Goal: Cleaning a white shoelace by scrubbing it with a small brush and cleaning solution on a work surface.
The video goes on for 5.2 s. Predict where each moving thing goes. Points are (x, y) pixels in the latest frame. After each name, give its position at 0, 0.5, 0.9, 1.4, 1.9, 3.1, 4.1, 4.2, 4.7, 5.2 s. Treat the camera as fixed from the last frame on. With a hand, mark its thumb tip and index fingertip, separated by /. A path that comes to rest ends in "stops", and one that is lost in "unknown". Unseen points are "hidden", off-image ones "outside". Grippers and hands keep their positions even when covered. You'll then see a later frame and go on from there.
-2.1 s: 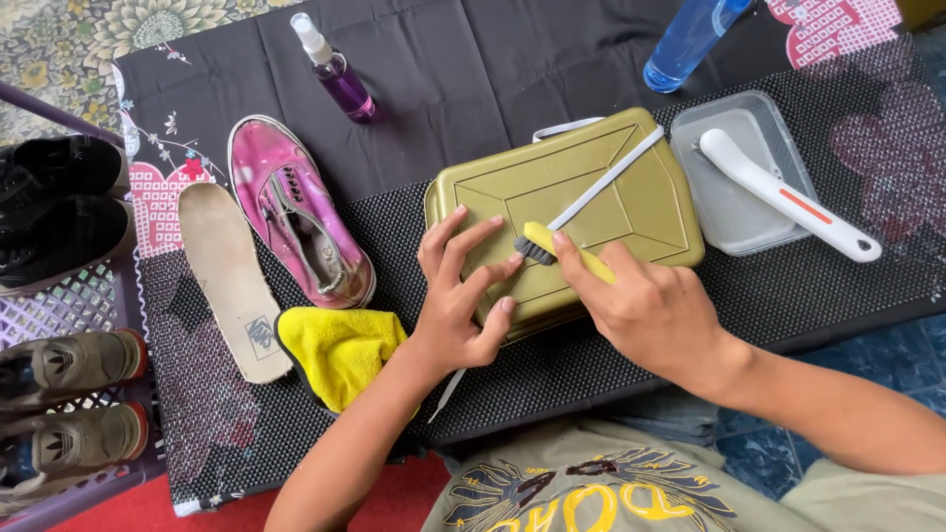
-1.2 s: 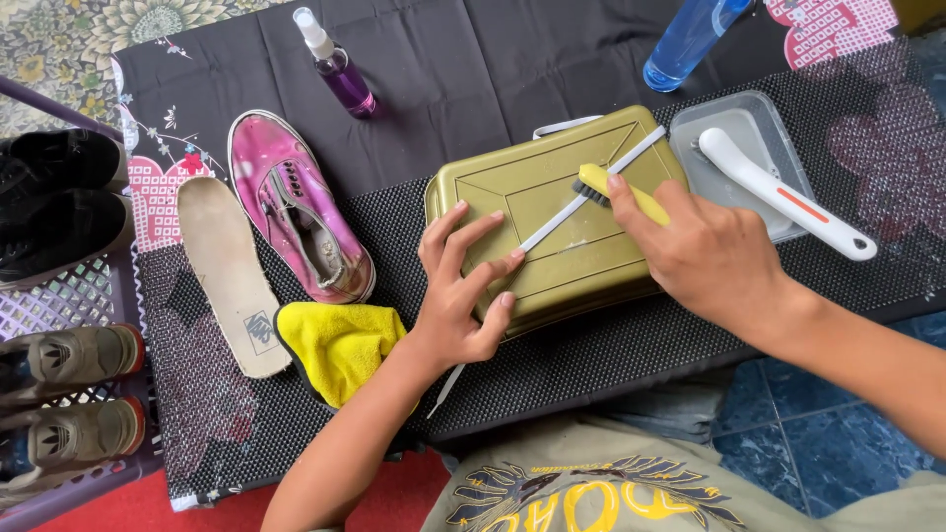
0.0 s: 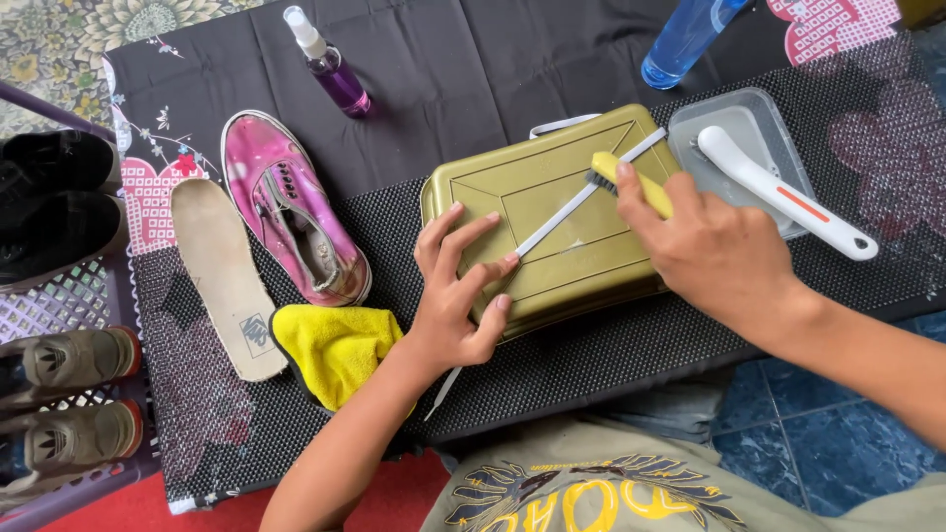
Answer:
small yellow brush: (633, 185) (570, 248) (606, 206) (643, 170) (569, 245) (562, 249) (603, 201) (577, 234) (580, 235) (635, 184)
right hand: (658, 204)/(625, 174) (611, 265)/(557, 234) (645, 218)/(600, 200) (682, 188)/(637, 158) (612, 256)/(558, 233) (597, 262)/(554, 235) (633, 223)/(596, 190) (615, 256)/(571, 217) (594, 247)/(574, 224) (675, 197)/(631, 170)

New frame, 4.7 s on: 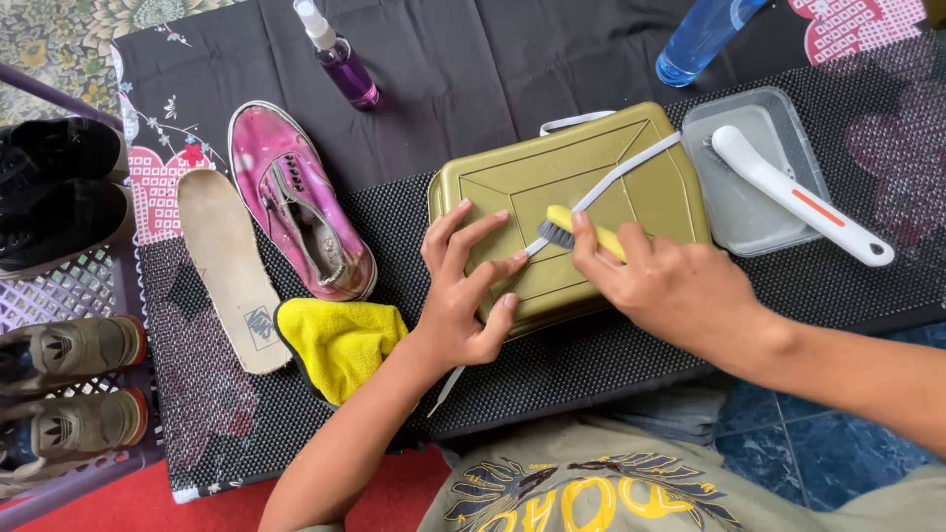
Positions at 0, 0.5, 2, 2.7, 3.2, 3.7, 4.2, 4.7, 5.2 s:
small yellow brush: (588, 233) (645, 183) (633, 185) (619, 205) (625, 188) (581, 246) (624, 196) (598, 225) (590, 234)
white shoelace: (579, 207) (565, 222) (564, 223) (563, 225) (564, 225) (573, 219) (563, 226) (554, 236) (580, 212)
right hand: (602, 246)/(583, 222) (686, 197)/(642, 169) (674, 208)/(628, 173) (662, 216)/(616, 195) (659, 210)/(621, 174) (601, 257)/(573, 231) (639, 208)/(620, 186) (636, 246)/(585, 207) (627, 246)/(586, 223)

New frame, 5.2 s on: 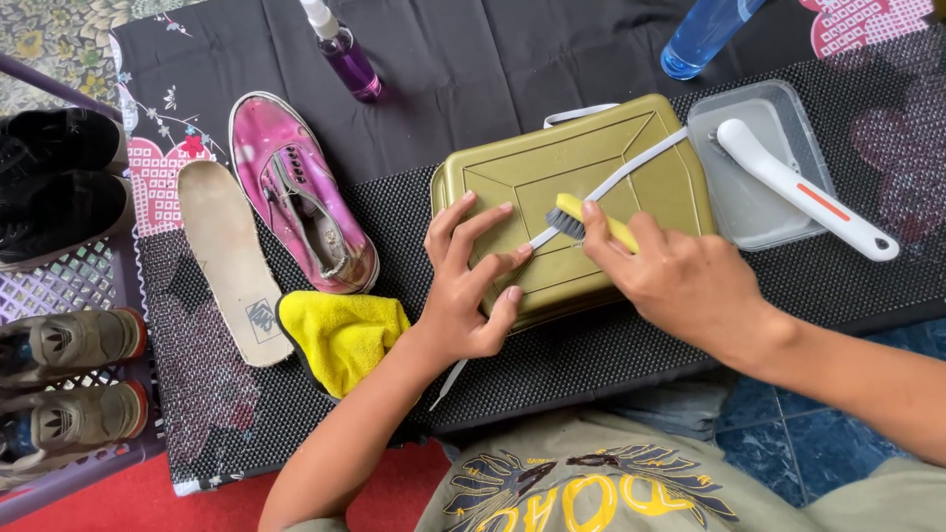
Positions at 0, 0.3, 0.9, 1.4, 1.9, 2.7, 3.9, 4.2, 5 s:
small yellow brush: (597, 223) (627, 196) (593, 238) (603, 225) (647, 183) (592, 233) (586, 244) (592, 236) (640, 182)
white shoelace: (588, 199) (569, 219) (581, 209) (551, 231) (571, 218) (582, 206) (578, 213) (583, 208) (571, 220)
right hand: (635, 235)/(594, 212) (662, 208)/(623, 186) (633, 256)/(585, 219) (614, 237)/(602, 220) (677, 196)/(640, 176) (605, 243)/(590, 223) (633, 268)/(580, 229) (600, 246)/(588, 225) (677, 202)/(636, 172)

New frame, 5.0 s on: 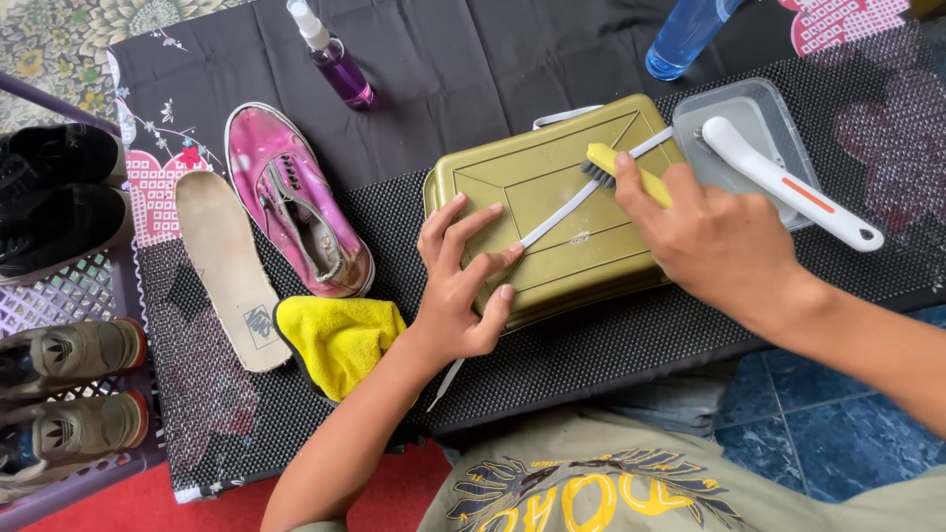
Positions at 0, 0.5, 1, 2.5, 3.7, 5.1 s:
small yellow brush: (628, 174) (578, 237) (612, 193) (618, 185) (620, 188) (634, 177)
right hand: (665, 193)/(624, 165) (610, 249)/(573, 224) (626, 201)/(612, 185) (633, 195)/(621, 180) (649, 197)/(618, 179) (671, 193)/(633, 165)

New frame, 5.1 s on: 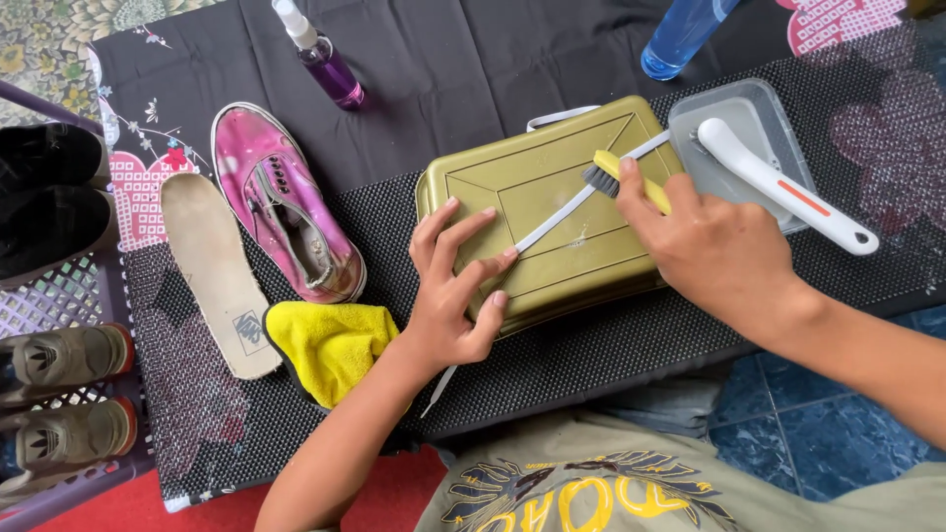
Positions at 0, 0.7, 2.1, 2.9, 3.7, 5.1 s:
small yellow brush: (633, 182) (610, 147) (635, 123) (703, 117) (745, 192) (737, 194)
right hand: (670, 198)/(631, 170) (594, 176)/(636, 160) (621, 152)/(652, 138) (701, 129)/(710, 103) (749, 210)/(750, 178) (743, 210)/(744, 181)

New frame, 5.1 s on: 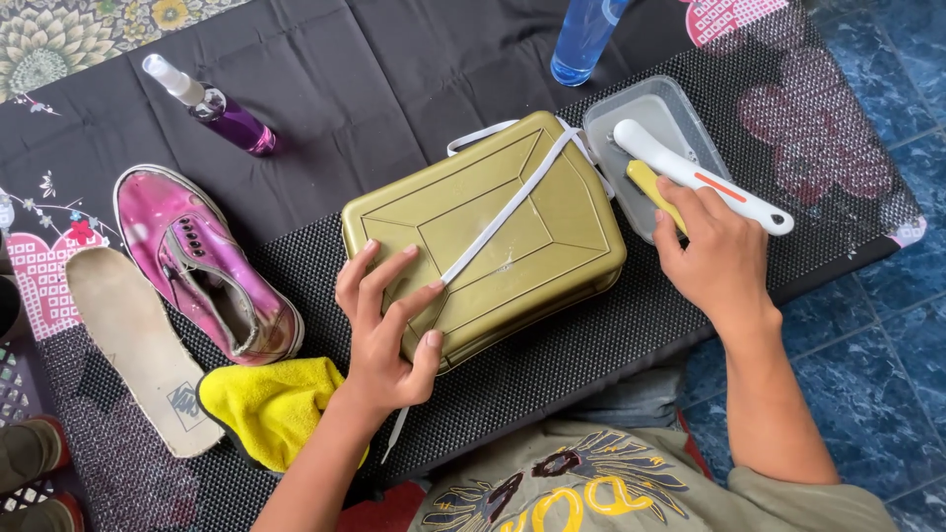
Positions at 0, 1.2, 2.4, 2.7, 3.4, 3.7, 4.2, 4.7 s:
small yellow brush: (658, 195) hidden (898, 250) (855, 241) (765, 223) (739, 230) (700, 240) (528, 257)
white shoelace: (482, 238) (483, 241) (477, 244) (480, 243) (480, 244) (481, 244) (480, 249) (469, 258)
right hand: (666, 210)/(662, 182) outside/(914, 261) (893, 276)/(850, 312) unknown

